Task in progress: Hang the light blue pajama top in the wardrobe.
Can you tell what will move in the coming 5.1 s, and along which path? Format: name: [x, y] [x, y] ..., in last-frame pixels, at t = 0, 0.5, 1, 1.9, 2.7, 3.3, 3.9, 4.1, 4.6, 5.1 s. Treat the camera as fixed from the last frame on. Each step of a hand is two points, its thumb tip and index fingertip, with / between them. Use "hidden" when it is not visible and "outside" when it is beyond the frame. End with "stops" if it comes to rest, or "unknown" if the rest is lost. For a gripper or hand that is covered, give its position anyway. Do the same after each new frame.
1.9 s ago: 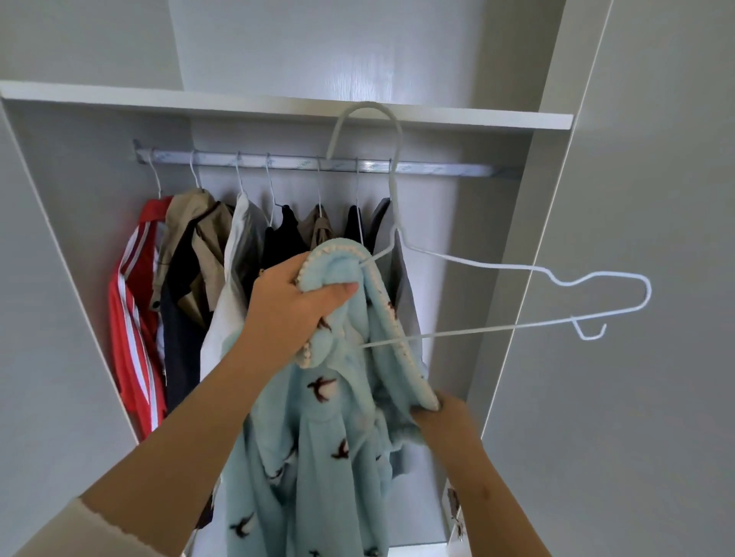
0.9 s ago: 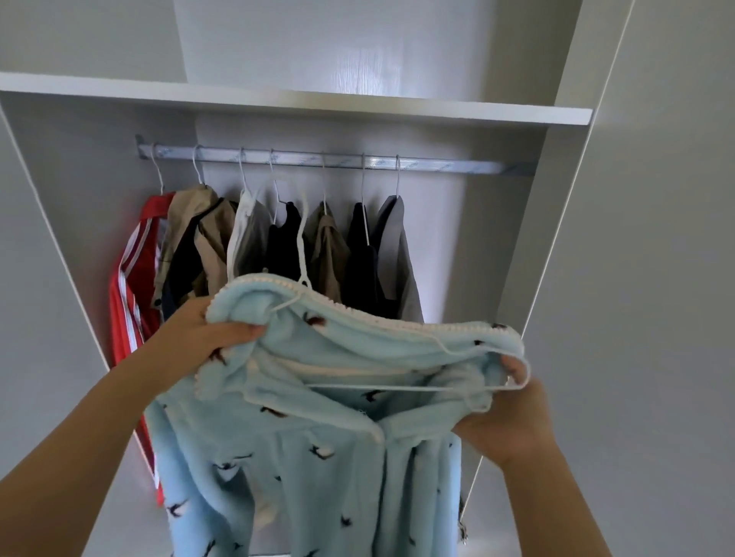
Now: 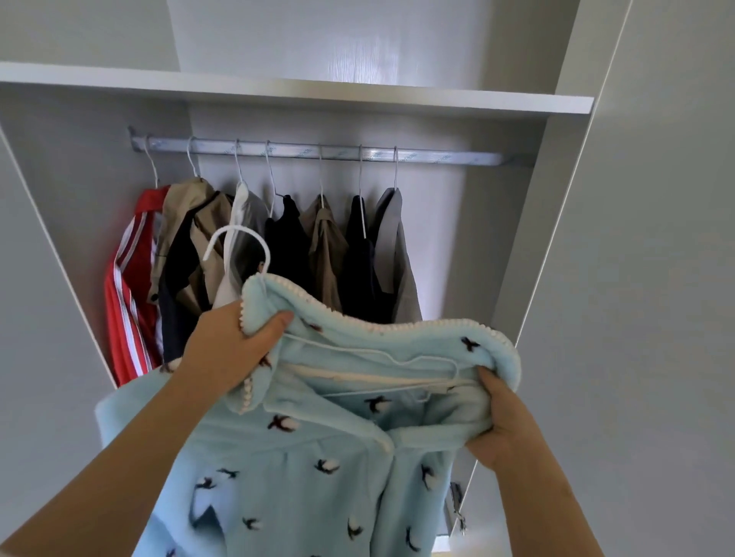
light blue pajama top: [316, 442] [318, 439] [319, 436] [332, 446] [363, 456] [393, 459] [386, 460] [389, 470] [446, 502] [512, 506]
white wire hanger: [270, 304] [300, 271] [321, 264] [345, 305] [384, 318] [411, 300] [424, 324] [428, 331] [491, 361] [566, 383]
left hand: [285, 309]/[268, 331] [308, 304]/[302, 325] [330, 300]/[320, 313] [349, 340]/[342, 351] [340, 333]/[341, 344] [347, 356]/[358, 334] [323, 308]/[321, 332] [367, 331]/[334, 369] [416, 358]/[409, 386] [456, 371]/[465, 378]
right hand: [467, 358]/[455, 371] [401, 363]/[388, 351] [378, 393]/[384, 331] [433, 360]/[428, 374] [420, 344]/[428, 396] [451, 347]/[459, 397] [499, 349]/[496, 404] [494, 352]/[499, 404] [499, 394]/[505, 434] [575, 427]/[568, 442]

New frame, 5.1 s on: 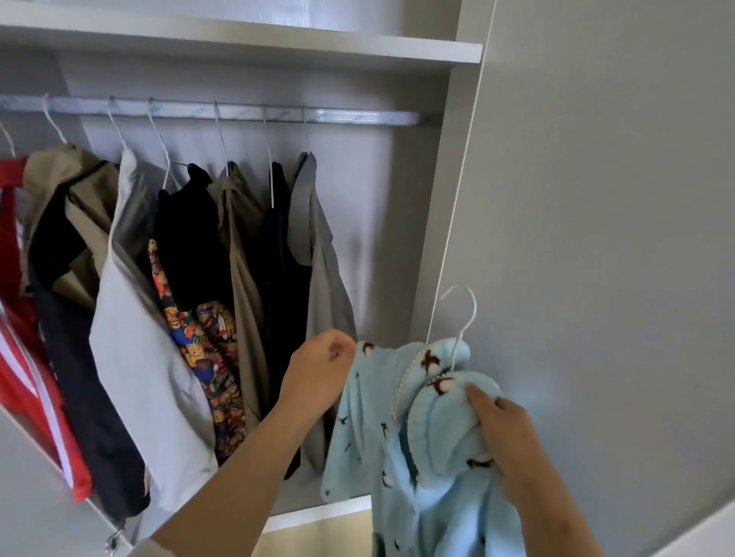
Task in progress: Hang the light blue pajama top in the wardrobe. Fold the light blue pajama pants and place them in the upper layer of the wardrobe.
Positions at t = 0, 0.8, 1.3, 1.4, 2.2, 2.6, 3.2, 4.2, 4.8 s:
light blue pajama top: [425, 459] [385, 296] [373, 236] [372, 240] [350, 278] [350, 278] [350, 278] hidden hidden
white wire hanger: [458, 341] [386, 186] [360, 113] [355, 119] [338, 142] [338, 142] [338, 142] hidden hidden
left hand: [352, 340]/[359, 346] [321, 207]/[327, 209] [326, 181]/[318, 169] [324, 187]/[319, 173] [318, 214]/[316, 200] [328, 268]/[325, 251] [350, 488]/[354, 483] unknown
right hand: [466, 382]/[462, 396] [395, 222]/[385, 219] [366, 145]/[363, 144] [360, 154]/[357, 153] [349, 203]/[353, 204] [351, 259]/[354, 254] [373, 513]/[366, 516] unknown

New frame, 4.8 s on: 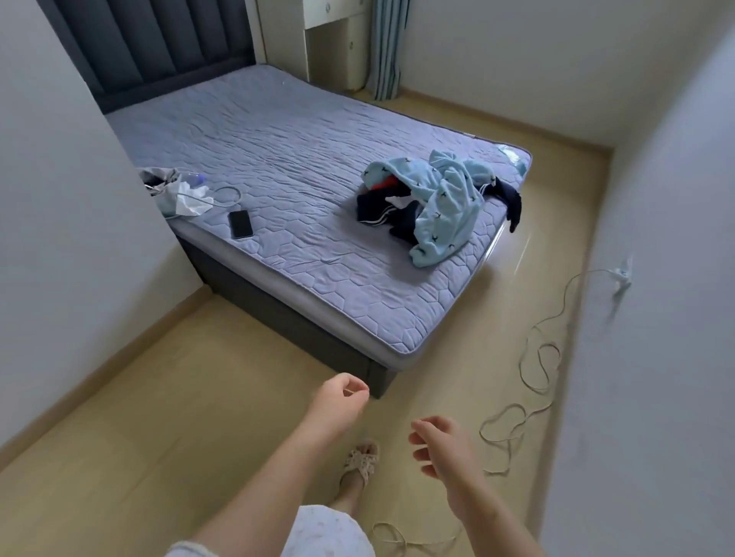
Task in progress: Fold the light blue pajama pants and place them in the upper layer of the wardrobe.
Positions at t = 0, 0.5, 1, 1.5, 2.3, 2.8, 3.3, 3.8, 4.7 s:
light blue pajama pants: [442, 201] [442, 201] [442, 201] [442, 201] [442, 201] [440, 194] [448, 171] [460, 133] [433, 122]
left hand: [362, 392]/[369, 394] [428, 241]/[431, 242] [484, 196]/[489, 193] [457, 195]/[460, 192] [434, 222]/[427, 225] [432, 220]/[418, 230] [457, 192]/[451, 193] [442, 94]/[454, 74] [430, 57]/[438, 47]
right hand: [413, 424]/[408, 429] [455, 253]/[452, 253] [511, 204]/[509, 204] [490, 189]/[488, 190] [470, 203]/[469, 207] [456, 203]/[456, 202] [461, 184]/[452, 180] [453, 108]/[456, 98] [444, 64]/[430, 48]

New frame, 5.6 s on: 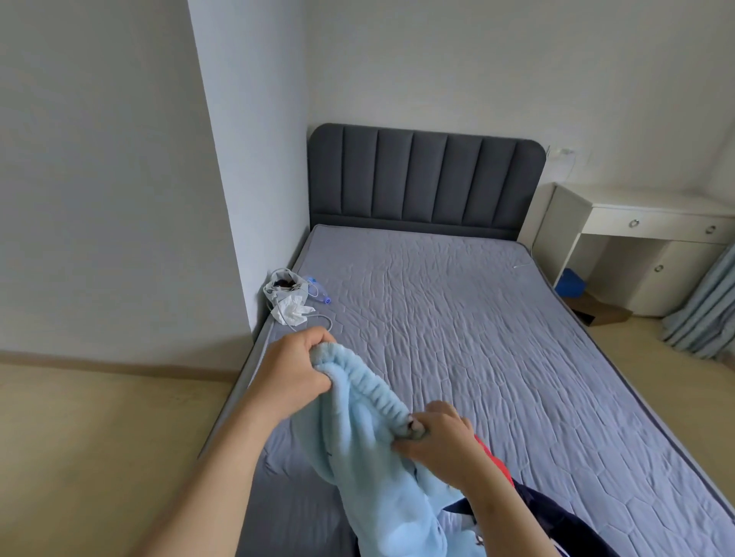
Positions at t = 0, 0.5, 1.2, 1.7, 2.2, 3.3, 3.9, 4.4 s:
light blue pajama pants: [373, 459] [386, 459] [395, 444] [390, 442] [391, 447] [400, 436] [422, 326] [415, 198]
left hand: [320, 377]/[334, 359] [381, 410]/[381, 374] [392, 407]/[403, 376] [391, 372]/[398, 363] [398, 391]/[403, 377] [399, 380]/[386, 390] [421, 207]/[418, 198] [367, 46]/[356, 48]
right hand: [390, 435]/[410, 441] [406, 380]/[403, 365] [409, 366]/[402, 349] [410, 365]/[406, 354] [426, 370]/[417, 358] [409, 352]/[407, 327] [448, 131]/[444, 132] outside

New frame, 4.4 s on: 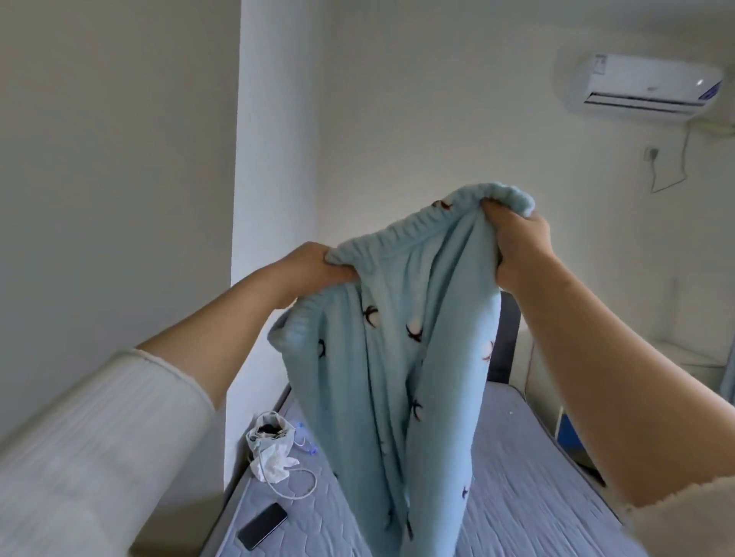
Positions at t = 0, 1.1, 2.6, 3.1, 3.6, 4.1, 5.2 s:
light blue pajama pants: [402, 368] [368, 357] [394, 395] [374, 382] [352, 384] [330, 406] [81, 530]
left hand: [365, 274]/[358, 274] [270, 257]/[270, 248] [439, 279]/[413, 235] [358, 245]/[351, 211] [311, 249]/[327, 219] [268, 265]/[285, 239] [93, 383]/[134, 384]
right hand: [477, 199]/[484, 197] [487, 229]/[501, 212] [431, 240]/[416, 253] [397, 289]/[404, 261] [395, 253]/[400, 261] [388, 301]/[389, 275] [189, 321]/[193, 329]

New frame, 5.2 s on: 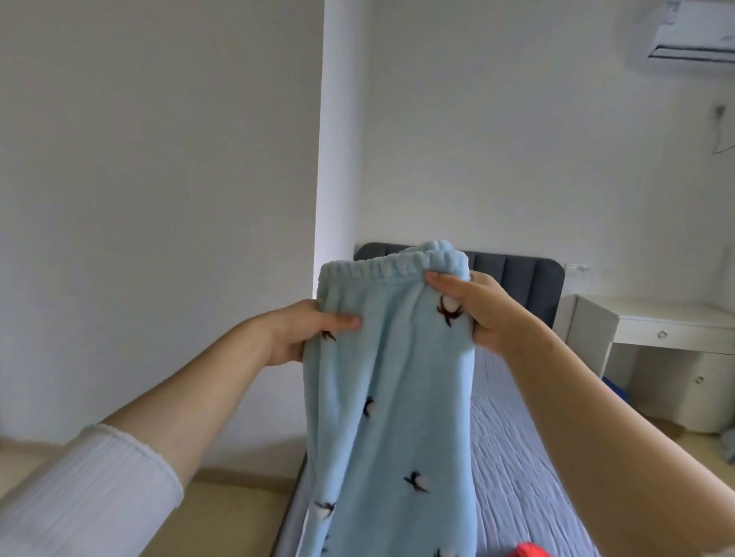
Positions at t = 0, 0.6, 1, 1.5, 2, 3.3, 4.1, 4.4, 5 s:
light blue pajama pants: [390, 413] [368, 408] [392, 313] [401, 311] outside outside outside outside outside
left hand: [362, 321]/[363, 326] [323, 320]/[322, 322] [349, 202]/[355, 201] [352, 232]/[345, 223] [303, 465]/[307, 448] outside outside outside outside
right hand: [421, 277]/[420, 282] [414, 316]/[413, 315] [451, 218]/[447, 214] [470, 236]/[474, 238] [427, 478]/[434, 478] outside outside outside outside

